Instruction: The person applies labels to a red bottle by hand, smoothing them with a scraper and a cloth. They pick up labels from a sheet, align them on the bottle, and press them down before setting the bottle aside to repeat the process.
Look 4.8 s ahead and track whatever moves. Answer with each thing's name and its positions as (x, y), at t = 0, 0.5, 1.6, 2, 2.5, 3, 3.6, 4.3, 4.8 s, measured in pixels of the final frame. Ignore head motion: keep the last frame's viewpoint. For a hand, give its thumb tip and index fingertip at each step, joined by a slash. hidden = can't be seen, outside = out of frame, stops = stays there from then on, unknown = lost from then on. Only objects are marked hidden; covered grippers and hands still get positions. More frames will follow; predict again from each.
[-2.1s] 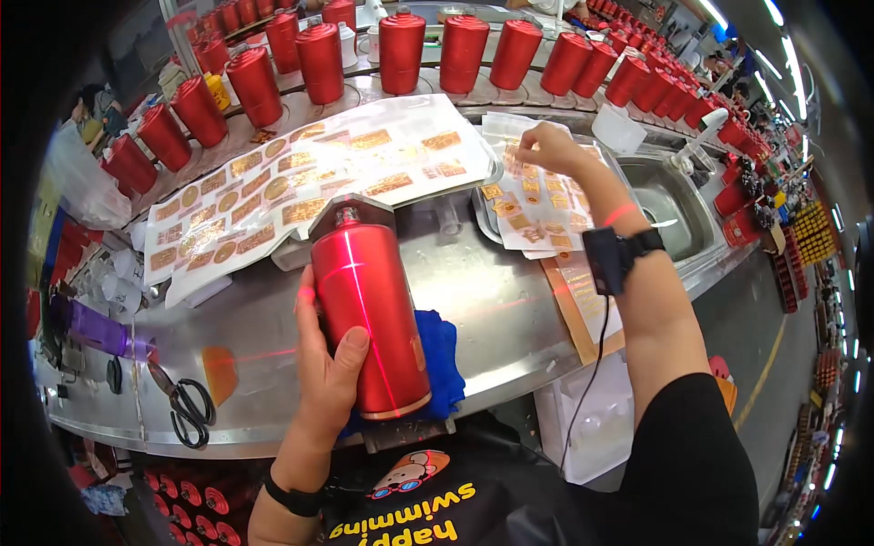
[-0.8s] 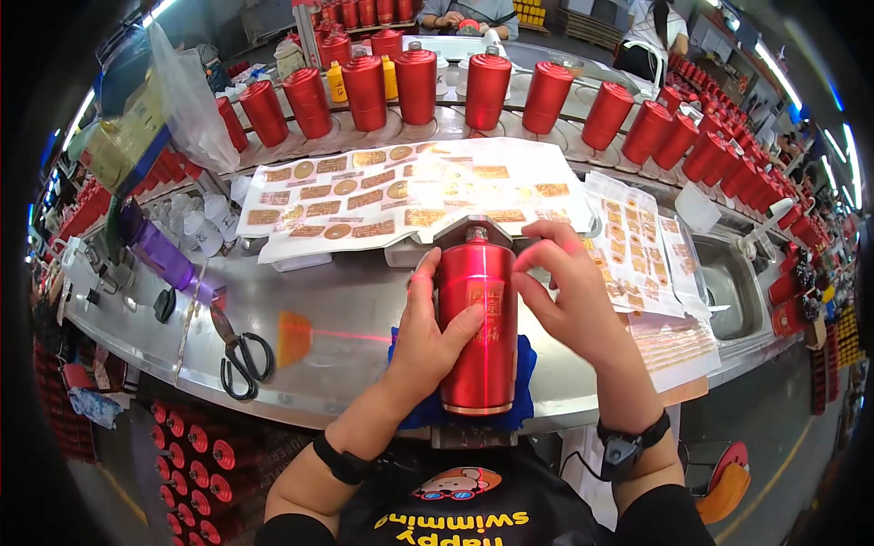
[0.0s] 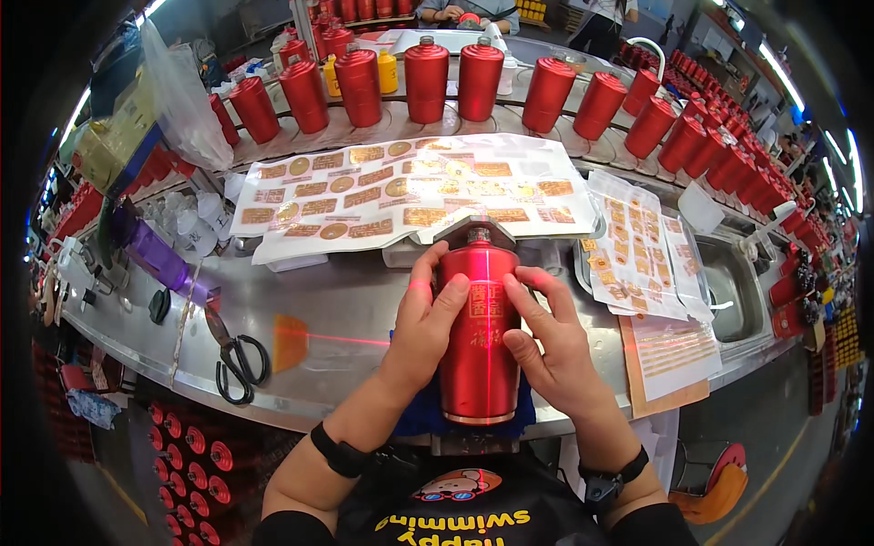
dark green scraper: (541, 303) (537, 306) (534, 307) (529, 343) (522, 385) (515, 394) stops
left hand: (466, 281)/(447, 249) (483, 307)/(441, 250) (472, 298)/(442, 248) (479, 305)/(441, 252) (481, 305)/(438, 248) unknown
right hand: (498, 338)/(504, 285) (504, 343)/(506, 288) (498, 346)/(495, 298) (515, 340)/(518, 288) (530, 353)/(521, 334) (523, 364)/(517, 347) (522, 360)/(519, 344) (522, 363)/(519, 348) (520, 365)/(519, 351)

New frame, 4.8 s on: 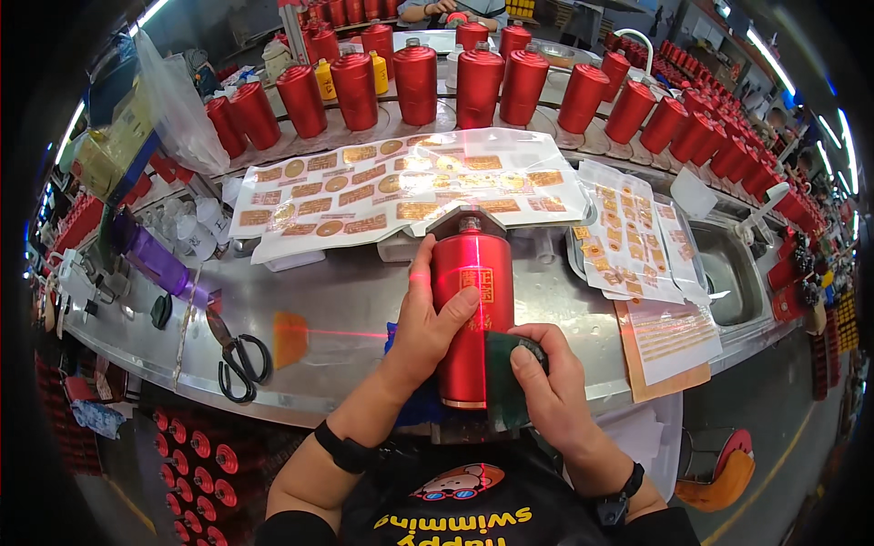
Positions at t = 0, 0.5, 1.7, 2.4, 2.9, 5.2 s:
red bottle: (471, 317) (472, 316) (478, 317) (476, 318) (477, 315) (225, 518)
dark green scraper: (511, 379) (512, 379) (525, 292) (528, 278) (507, 231) hidden
left hand: (472, 289)/(431, 239) (474, 287)/(430, 240) (482, 305)/(431, 252) (486, 310)/(426, 256) (492, 400)/(434, 310) (213, 532)/(202, 528)
right hand: (515, 350)/(514, 337) (514, 351)/(516, 336) (523, 325)/(487, 280) (525, 291)/(514, 251) (507, 240)/(505, 223) unknown

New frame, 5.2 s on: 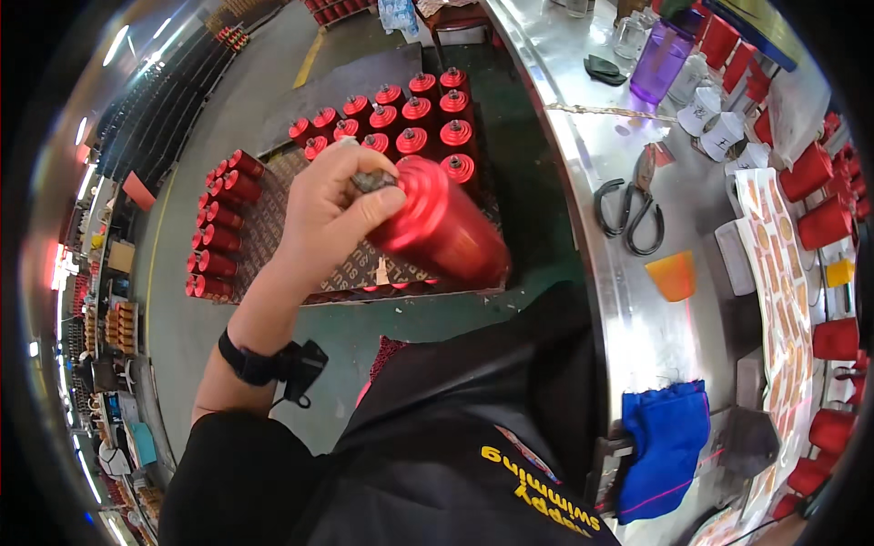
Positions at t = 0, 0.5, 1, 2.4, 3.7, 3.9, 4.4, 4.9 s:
red bottle: (434, 222) (375, 195) (411, 165) hidden hidden hidden hidden hidden
red bottle: hidden hidden hidden (690, 451) (705, 448) (704, 449) (730, 482) (730, 482)
left hand: (399, 205)/(394, 183) (370, 182)/(359, 181) (405, 172)/(396, 155) (627, 491)/(717, 468) (642, 470)/(713, 463) (639, 470)/(712, 460) (677, 540)/(714, 537) outside

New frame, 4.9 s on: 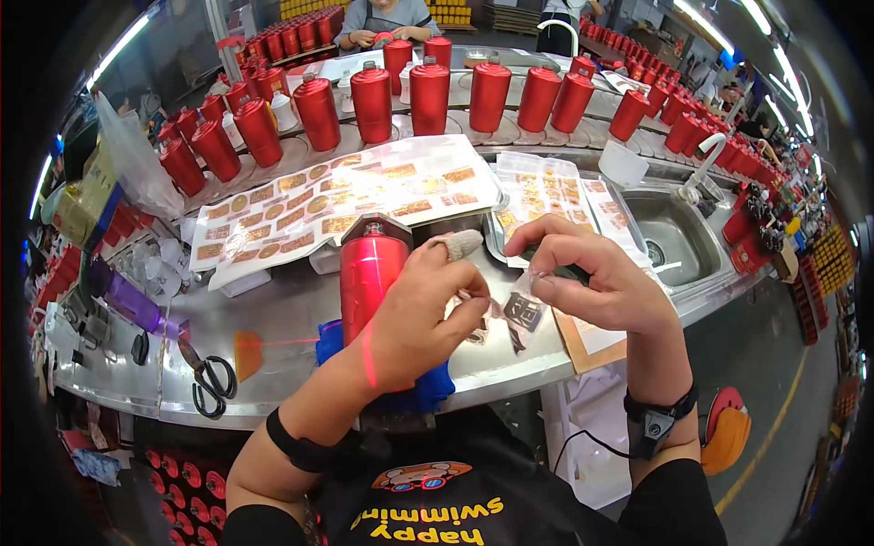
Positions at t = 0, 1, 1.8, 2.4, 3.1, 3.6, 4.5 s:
red bottle: (374, 284) (374, 284) (374, 284) (375, 311) (379, 314) (392, 307) (392, 310)
dark green scraper: (574, 276) hidden (531, 277) (507, 254) (472, 223) (450, 231) (415, 240)
gold label with two large characters: (522, 313) hidden (476, 302) (454, 290) (426, 276) (422, 274) (385, 285)
left hand: (482, 309)/(477, 299) (440, 294)/(448, 291) (457, 379)/(473, 366) (383, 390)/(346, 315) (408, 387)/(341, 299) (421, 379)/(356, 298) (387, 303)/(354, 263)
right hand: (539, 289)/(543, 287) (570, 257)/(567, 251) (495, 287)/(498, 284) (517, 190)/(523, 184) (445, 235)/(458, 229) (443, 256)/(456, 247) (387, 254)/(399, 245)

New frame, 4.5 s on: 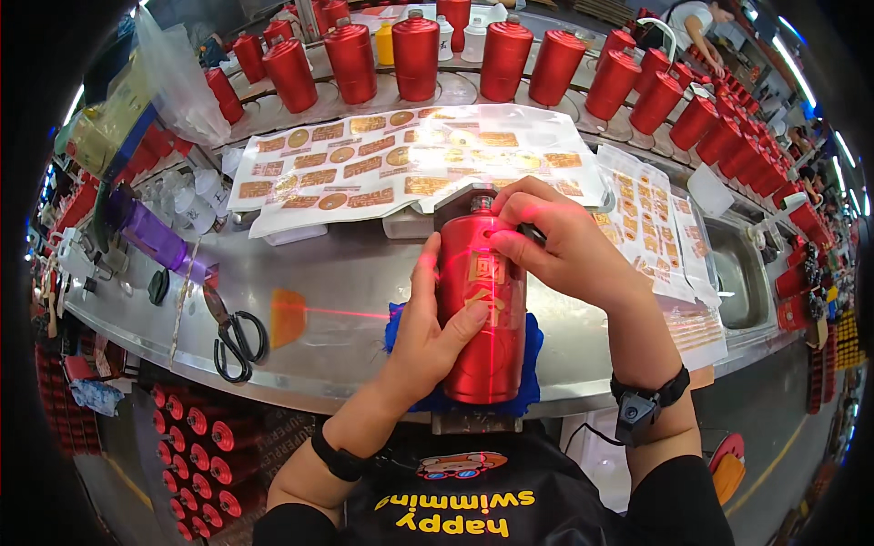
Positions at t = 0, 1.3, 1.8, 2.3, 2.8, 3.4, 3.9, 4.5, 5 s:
dark green scraper: (531, 235) (526, 229) (525, 230) (524, 231) (544, 293) (552, 297) (544, 314) (542, 305) (541, 289)
right hand: (496, 243)/(510, 234) (492, 238)/(512, 230) (493, 238)/(510, 229) (492, 236)/(509, 229) (506, 335)/(506, 277) (510, 340)/(521, 282) (506, 360)/(506, 305) (510, 351)/(514, 292) (502, 332)/(500, 269)

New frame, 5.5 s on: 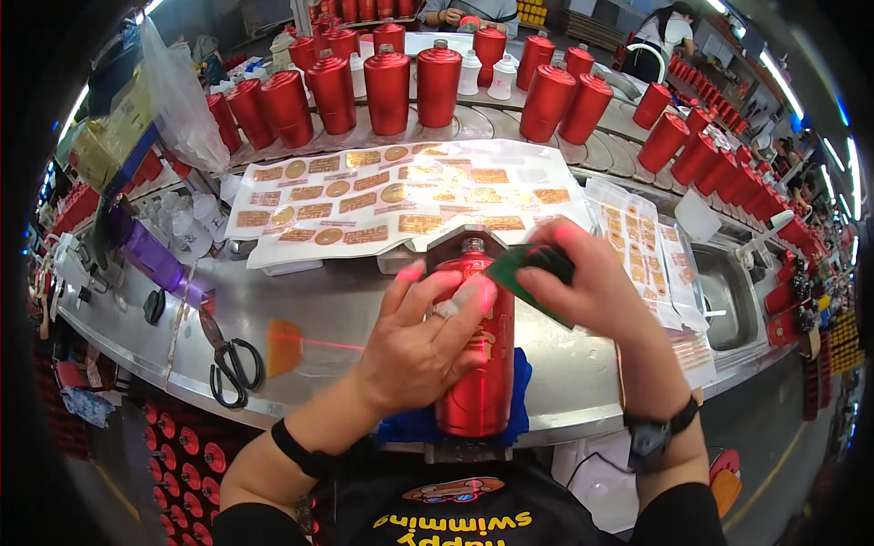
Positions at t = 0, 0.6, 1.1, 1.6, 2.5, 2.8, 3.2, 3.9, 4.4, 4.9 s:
dark green scraper: (530, 277) (546, 250) (494, 265) (513, 429) hidden hidden hidden (586, 401) (584, 388) (579, 383)
gold label with two large characters: (483, 328) (484, 325) (493, 317) (477, 310) (478, 312) stops
gold medallion strip label: hidden hidden hidden hidden hidden (562, 193) (534, 180) (472, 389) (481, 379) (478, 378)
left hand: (490, 356)/(491, 289) (486, 318)/(501, 267) (481, 425)/(441, 345) (472, 428)/(429, 352) (499, 440)/(513, 380) (474, 446)/(489, 383) (435, 363)/(433, 305) (449, 386)/(443, 387) (455, 370)/(443, 375) (451, 367)/(438, 374)
right hand: (528, 277)/(532, 250) (546, 239)/(546, 223) (488, 291)/(479, 267) (520, 437)/(505, 423) (584, 204)/(592, 197) (571, 193)/(588, 200) (550, 153)/(554, 149) (554, 398)/(559, 396) (556, 385)/(558, 384) (551, 378)/(552, 377)

